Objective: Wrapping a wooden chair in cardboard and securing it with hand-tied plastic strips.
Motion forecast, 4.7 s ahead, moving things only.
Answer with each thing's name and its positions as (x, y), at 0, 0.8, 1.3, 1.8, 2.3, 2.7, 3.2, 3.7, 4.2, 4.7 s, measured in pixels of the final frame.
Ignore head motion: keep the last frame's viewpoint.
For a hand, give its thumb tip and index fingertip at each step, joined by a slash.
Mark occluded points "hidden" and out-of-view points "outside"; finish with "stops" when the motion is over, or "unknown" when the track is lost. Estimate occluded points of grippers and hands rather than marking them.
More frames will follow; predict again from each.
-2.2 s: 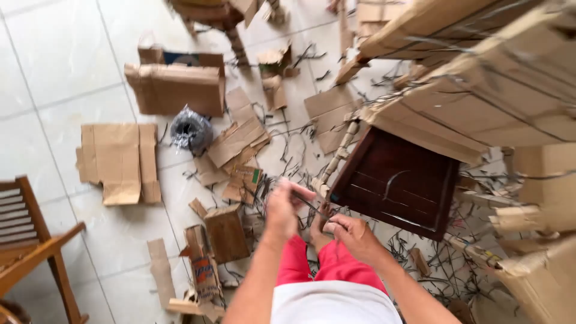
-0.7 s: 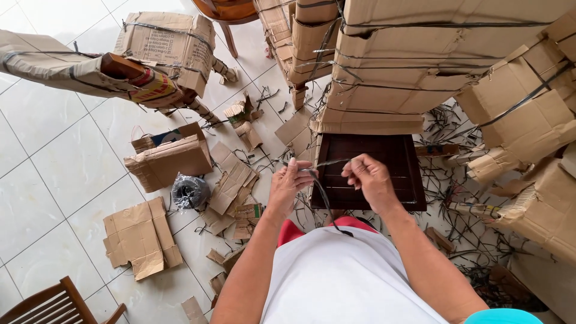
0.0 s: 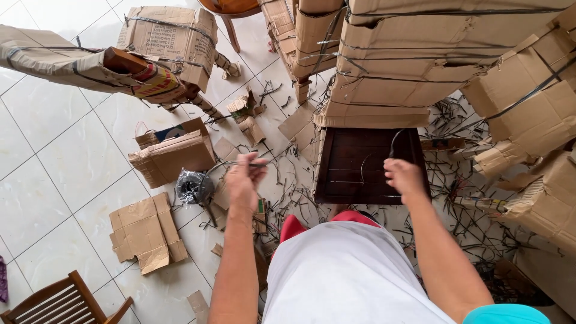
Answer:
dark gray plastic tying strip: (320, 165) (299, 171) (346, 186) (354, 197) (365, 196) (365, 199) (365, 200) (366, 195) (365, 199) (368, 202)
left hand: (239, 156)/(252, 155) (234, 164)/(248, 162) (355, 198)/(352, 181) (356, 197)/(356, 205) (363, 195)/(363, 197) (375, 199)/(371, 205) (366, 197)/(362, 202) (361, 200)/(358, 203) (368, 204)/(369, 203) (363, 207)/(365, 205)
right hand: (392, 163)/(393, 157) (357, 164)/(354, 179) (352, 179)/(351, 191) (359, 201)/(361, 206) (370, 203)/(365, 186) (363, 210)/(362, 196) (368, 201)/(367, 203) (378, 200)/(378, 196) (369, 204)/(367, 200) (373, 204)/(373, 199)

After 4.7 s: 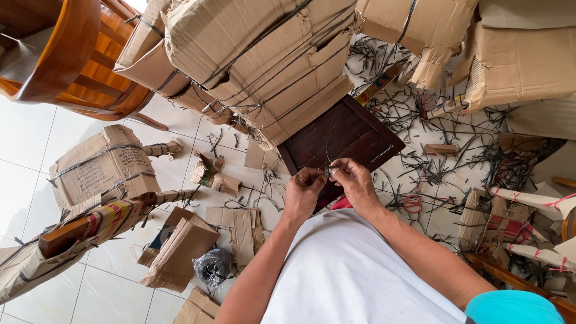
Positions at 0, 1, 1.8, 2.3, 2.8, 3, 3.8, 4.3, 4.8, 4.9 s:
dark gray plastic tying strip: (328, 171) (327, 177) (318, 182) (321, 177) (314, 170) (303, 170) (312, 170) stops
left hand: (324, 179)/(326, 176) (327, 183)/(327, 183) (319, 182)/(321, 185) (318, 184)/(321, 189) (315, 172)/(318, 171) (308, 164)/(308, 163) (311, 173)/(312, 171) (311, 182)/(313, 175) stops
right hand: (332, 171)/(331, 166) (332, 169)/(331, 172) (324, 185)/(321, 181) (331, 173)/(332, 178) (336, 155)/(330, 158) (315, 189)/(308, 184) (318, 180)/(314, 179) stops

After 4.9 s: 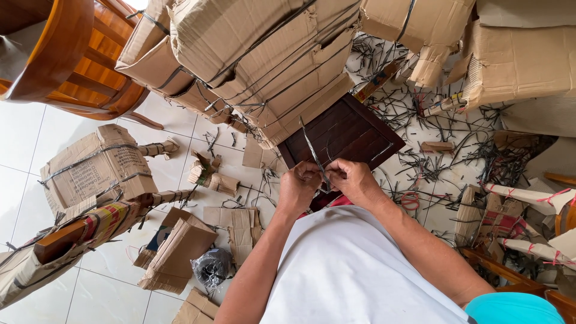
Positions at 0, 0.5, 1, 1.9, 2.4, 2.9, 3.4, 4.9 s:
dark gray plastic tying strip: (320, 167) (321, 168) (320, 167) (322, 150) (319, 155) (307, 165) (295, 148) (288, 106)
left hand: (319, 179)/(321, 174) (318, 179)/(321, 176) (307, 174)/(307, 173) (241, 164)/(241, 166) (224, 171)/(222, 169) (289, 162)/(293, 162) (211, 129)/(217, 131) (73, 158)/(99, 161)
right hand: (329, 177)/(325, 172) (328, 179)/(326, 175) (340, 161)/(339, 162) (421, 138)/(421, 137) (445, 160)/(440, 161) (324, 192)/(321, 195) (356, 158)/(356, 171) (405, 85)/(399, 98)

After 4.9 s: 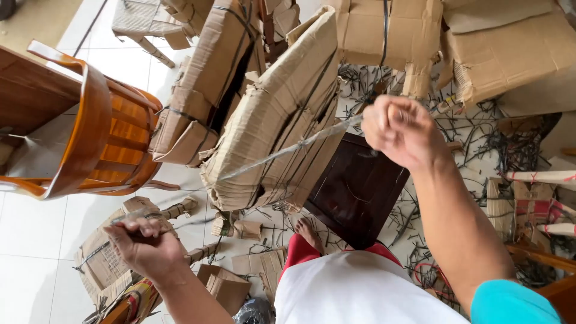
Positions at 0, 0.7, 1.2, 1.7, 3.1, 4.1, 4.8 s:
dark gray plastic tying strip: (284, 151) (220, 89) (251, 116) (237, 103) (349, 136) (346, 107) (310, 161)
left hand: (101, 232)/(123, 229) (203, 199)/(211, 196) (231, 207)/(232, 201) (189, 230)/(195, 222) (271, 218)/(275, 223) (273, 184)/(281, 184) (299, 147)/(307, 150)
right hand: (393, 117)/(389, 129) (323, 8)/outside (324, 16)/(317, 4) (325, 14)/(319, 1) (365, 141)/(359, 136) (352, 119)/(345, 120) (313, 170)/(309, 173)

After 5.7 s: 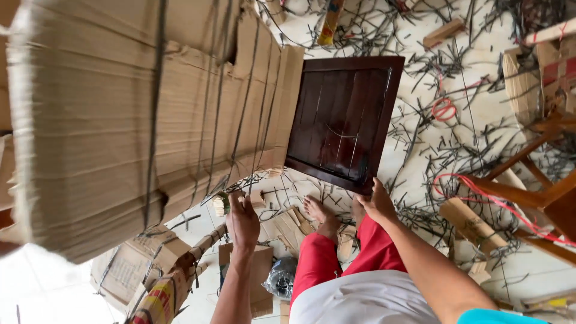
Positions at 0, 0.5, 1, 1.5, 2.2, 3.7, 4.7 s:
dark gray plastic tying strip: (249, 189) (254, 175) (273, 188) (271, 222) (269, 250) (272, 248) (276, 254)
left hand: (244, 199)/(242, 192) (258, 190)/(261, 179) (282, 208)/(284, 199) (269, 231)/(273, 226) (280, 254)/(284, 251) (271, 251)/(277, 248) (273, 258)/(269, 252)
right hand: (358, 193)/(376, 178) (356, 184)/(378, 166) (367, 170)/(379, 161) (363, 205)/(375, 204) (270, 258)/(273, 250) (290, 249)/(284, 246) (280, 257)/(274, 254)

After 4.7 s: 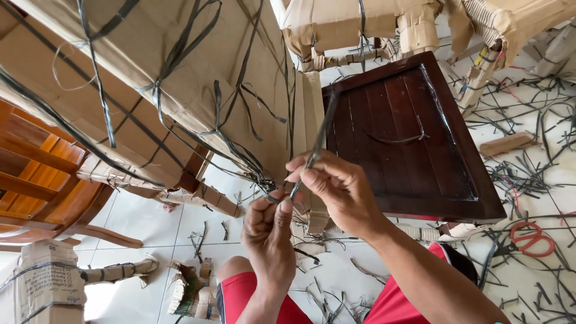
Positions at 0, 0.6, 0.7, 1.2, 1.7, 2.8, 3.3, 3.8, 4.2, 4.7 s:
dark gray plastic tying strip: (295, 187) (264, 167) (265, 163) (275, 173) (285, 167) (297, 195) (291, 192) (287, 176) (282, 172) (279, 174)
left hand: (288, 208)/(282, 194) (213, 191)/(218, 198) (204, 193)/(214, 202) (253, 171)/(255, 186) (279, 169)/(263, 175) (286, 217)/(286, 219) (303, 220)/(307, 229) (270, 213)/(274, 210) (265, 196)/(268, 184) (282, 195)/(283, 187)
right hand: (304, 178)/(291, 170) (311, 101)/(309, 114) (303, 126)/(303, 136) (308, 200)/(314, 210) (318, 123)/(318, 150) (336, 262)/(337, 278) (300, 202)/(290, 206) (300, 193)/(288, 189) (298, 198)/(283, 179) (286, 209)/(268, 171)

